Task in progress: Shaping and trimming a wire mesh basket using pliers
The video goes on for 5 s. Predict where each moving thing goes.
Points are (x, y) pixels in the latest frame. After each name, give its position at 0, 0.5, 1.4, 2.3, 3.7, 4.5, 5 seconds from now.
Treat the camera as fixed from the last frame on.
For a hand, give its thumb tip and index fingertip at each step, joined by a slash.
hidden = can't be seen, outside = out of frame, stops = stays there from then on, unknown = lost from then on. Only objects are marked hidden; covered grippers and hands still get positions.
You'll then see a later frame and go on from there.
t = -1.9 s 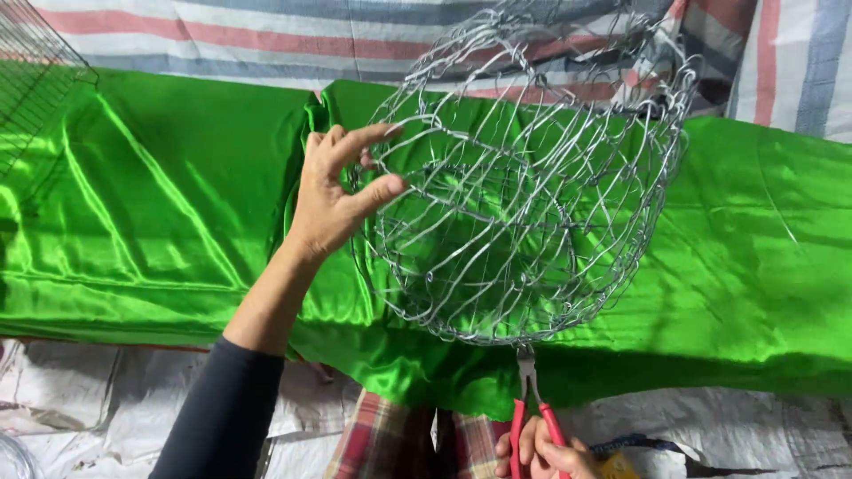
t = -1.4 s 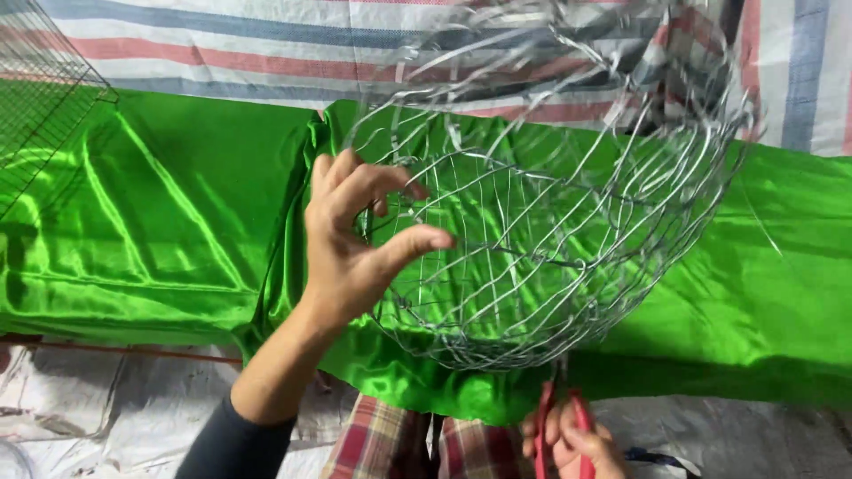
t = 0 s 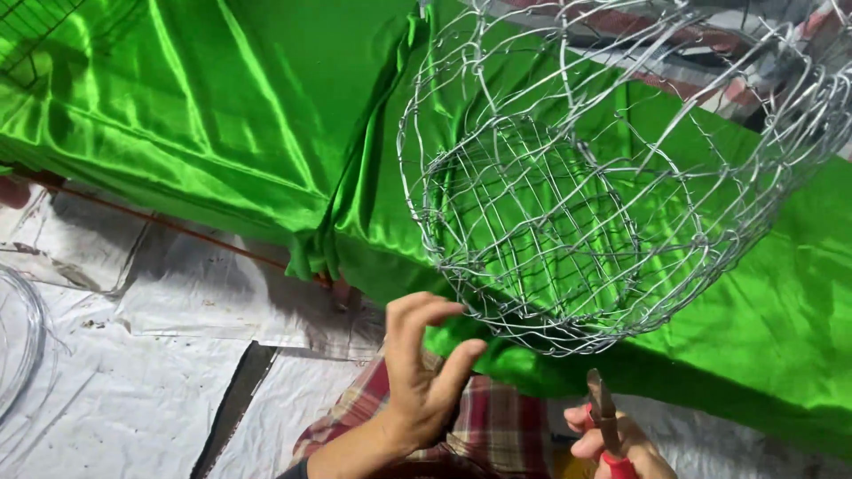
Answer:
silver wire mesh basket: (586, 160) (591, 166) (582, 166) (586, 171) (600, 199) (601, 229) (603, 221)
red-handled cutting pliers: (608, 432) (574, 432) (779, 334) (748, 289) (769, 285) stops
left hand: (480, 341)/(457, 307) (503, 315)/(512, 291) (419, 284)/(411, 256) (447, 288)/(439, 274) (462, 105)/(466, 68) (455, 77)/(461, 127) (472, 105)/(469, 156)
right hand: (598, 450)/(585, 453) (560, 470)/(555, 452) (757, 370)/(750, 350) (721, 299)/(743, 312) (717, 252)/(738, 192) (695, 273)/(730, 229) (701, 324)/(718, 266)

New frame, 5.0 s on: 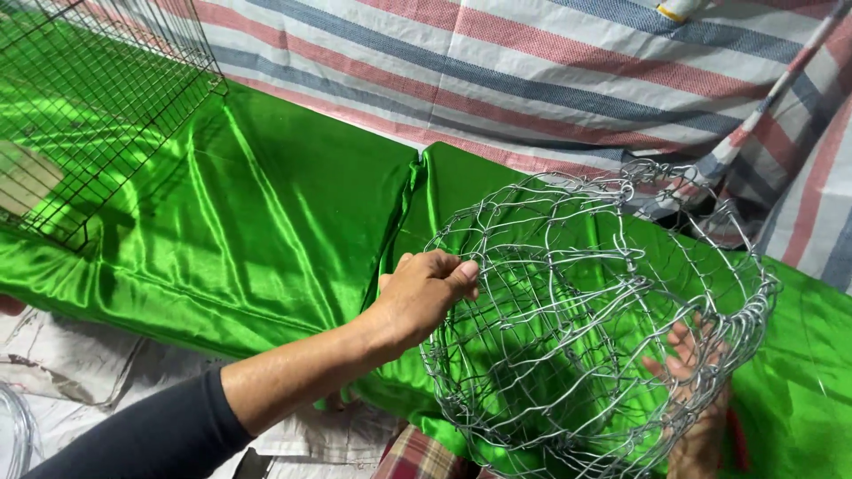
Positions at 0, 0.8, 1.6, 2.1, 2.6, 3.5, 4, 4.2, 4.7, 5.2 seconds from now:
silver wire mesh basket: (592, 326) (596, 324) (584, 313) (585, 309) (575, 310) (562, 314) (567, 300) (578, 288) (604, 251) (599, 251)
left hand: (475, 263)/(473, 300) (479, 290)/(485, 242) (479, 262)/(476, 219) (484, 192)/(489, 221) (476, 196)/(484, 223) (489, 194)/(482, 212) (431, 208)/(432, 203) (425, 194)/(438, 189) (457, 206)/(450, 184) (473, 256)/(454, 222)
right hand: (688, 428)/(698, 364) (695, 370)/(691, 321) (691, 359)/(685, 331) (673, 376)/(690, 319) (658, 368)/(681, 327) (662, 356)/(675, 316) (661, 329)/(678, 300) (698, 321)/(705, 294) (669, 325)/(711, 314) (631, 361)/(658, 339)

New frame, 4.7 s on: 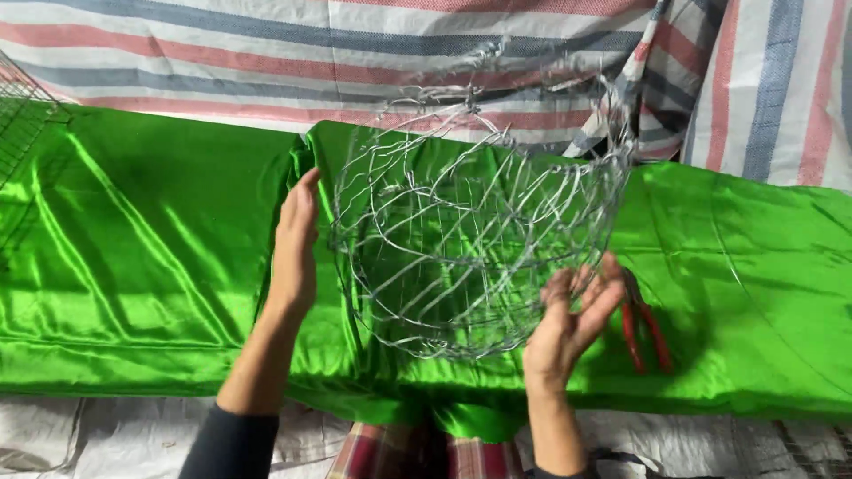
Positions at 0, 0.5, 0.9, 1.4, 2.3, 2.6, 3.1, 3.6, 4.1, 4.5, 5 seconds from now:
silver wire mesh basket: (477, 213) (478, 212) (475, 203) (470, 204) (470, 201) (479, 207) (474, 202) (467, 212) (536, 267) (524, 262) (468, 260)
left hand: (305, 198)/(316, 172) (342, 248)/(326, 213) (356, 284)/(339, 245) (433, 315)/(408, 283) (416, 266)/(396, 219) (407, 251)/(389, 214) (389, 239)/(384, 207) (328, 243)/(318, 208) (326, 267)/(334, 214) (327, 213)/(351, 175) (292, 156)/(347, 158)
right hand: (561, 275)/(601, 253) (543, 316)/(566, 287) (527, 318)/(559, 282) (569, 305)/(596, 278) (540, 271)/(565, 259) (545, 275)/(571, 264) (583, 254)/(596, 227) (606, 260)/(588, 222) (669, 380)/(653, 333) (591, 381)/(630, 369) (477, 415)/(510, 387)

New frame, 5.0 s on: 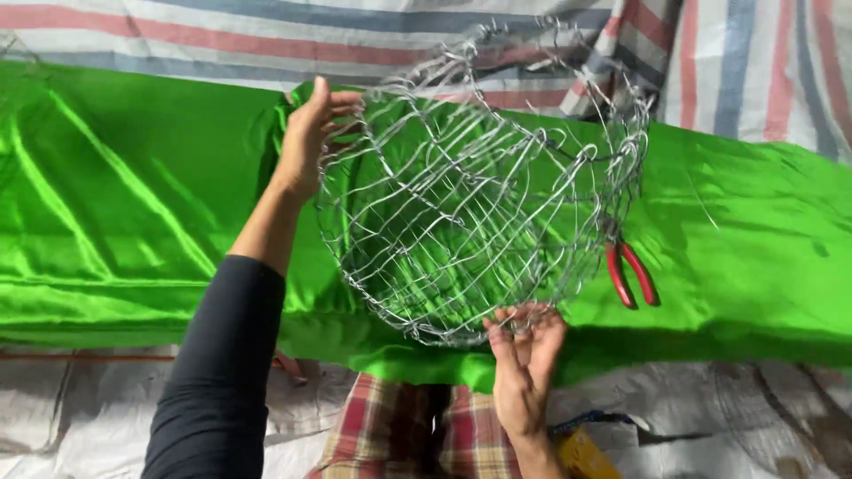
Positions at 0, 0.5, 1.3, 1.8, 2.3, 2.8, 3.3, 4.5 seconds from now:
silver wire mesh basket: (482, 186) (500, 174) (504, 169) (498, 180) (500, 178) (497, 169) stops
left hand: (315, 84)/(362, 99) (285, 129)/(316, 103) (341, 219)/(331, 199) (371, 249)/(379, 270) (362, 246)/(354, 242) (396, 263)/(387, 257) (391, 250)/(372, 266) (412, 240)/(411, 221)
right hand: (494, 333)/(525, 303) (650, 248)/(653, 214) (657, 252)/(645, 221) (520, 298)/(587, 249) (533, 301)/(586, 249) (516, 300)/(574, 243) (511, 302)/(554, 246) (541, 285)/(546, 282)

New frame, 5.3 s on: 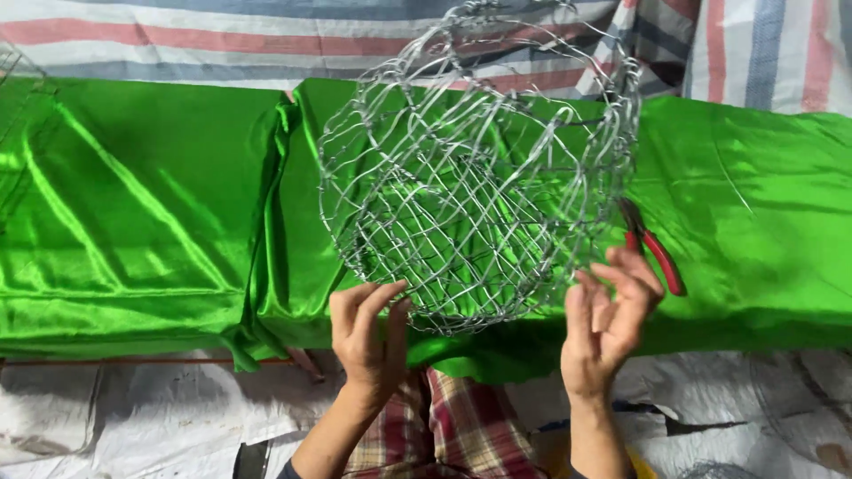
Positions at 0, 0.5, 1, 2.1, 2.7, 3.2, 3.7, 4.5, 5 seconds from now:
silver wire mesh basket: (479, 166) (469, 170) (485, 169) (483, 167) (492, 167) (487, 164) (503, 170) (545, 190) (547, 202)
left hand: (408, 299)/(399, 286) (387, 300)/(395, 297) (384, 305)/(387, 297) (366, 308)/(382, 305) (422, 329)/(379, 310) (400, 323)/(388, 302) (303, 215)/(316, 199) (320, 242)/(347, 247) (307, 205)/(362, 205)
right hand: (565, 289)/(591, 265) (535, 297)/(542, 284) (542, 296)/(548, 288) (544, 301)/(551, 289) (556, 290)/(597, 247) (556, 286)/(589, 247) (612, 270)/(619, 219) (674, 257)/(681, 229) (694, 235)/(681, 233)

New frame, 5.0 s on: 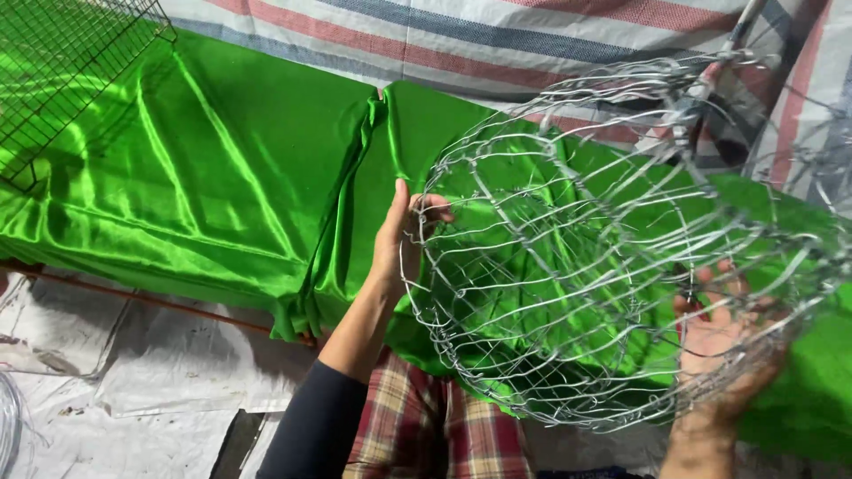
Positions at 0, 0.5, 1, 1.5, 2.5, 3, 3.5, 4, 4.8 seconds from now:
silver wire mesh basket: (619, 242) (603, 247) (593, 244) (604, 229) (582, 211) (586, 202) (598, 201) (586, 197) (621, 230)
left hand: (396, 187)/(441, 201) (393, 179)/(419, 222) (399, 154)/(422, 198) (397, 147)/(416, 182) (419, 121)/(438, 147) (402, 201)/(426, 218) (416, 182)/(437, 211) (407, 186)/(441, 193) (463, 255)/(474, 227)
right hand: (771, 309)/(757, 303) (707, 311)/(713, 295) (695, 314)/(694, 291) (716, 282)/(722, 266) (692, 258)/(674, 236) (701, 256)/(677, 227) (693, 262)/(678, 233) (713, 253)/(691, 220) (703, 307)/(713, 294)

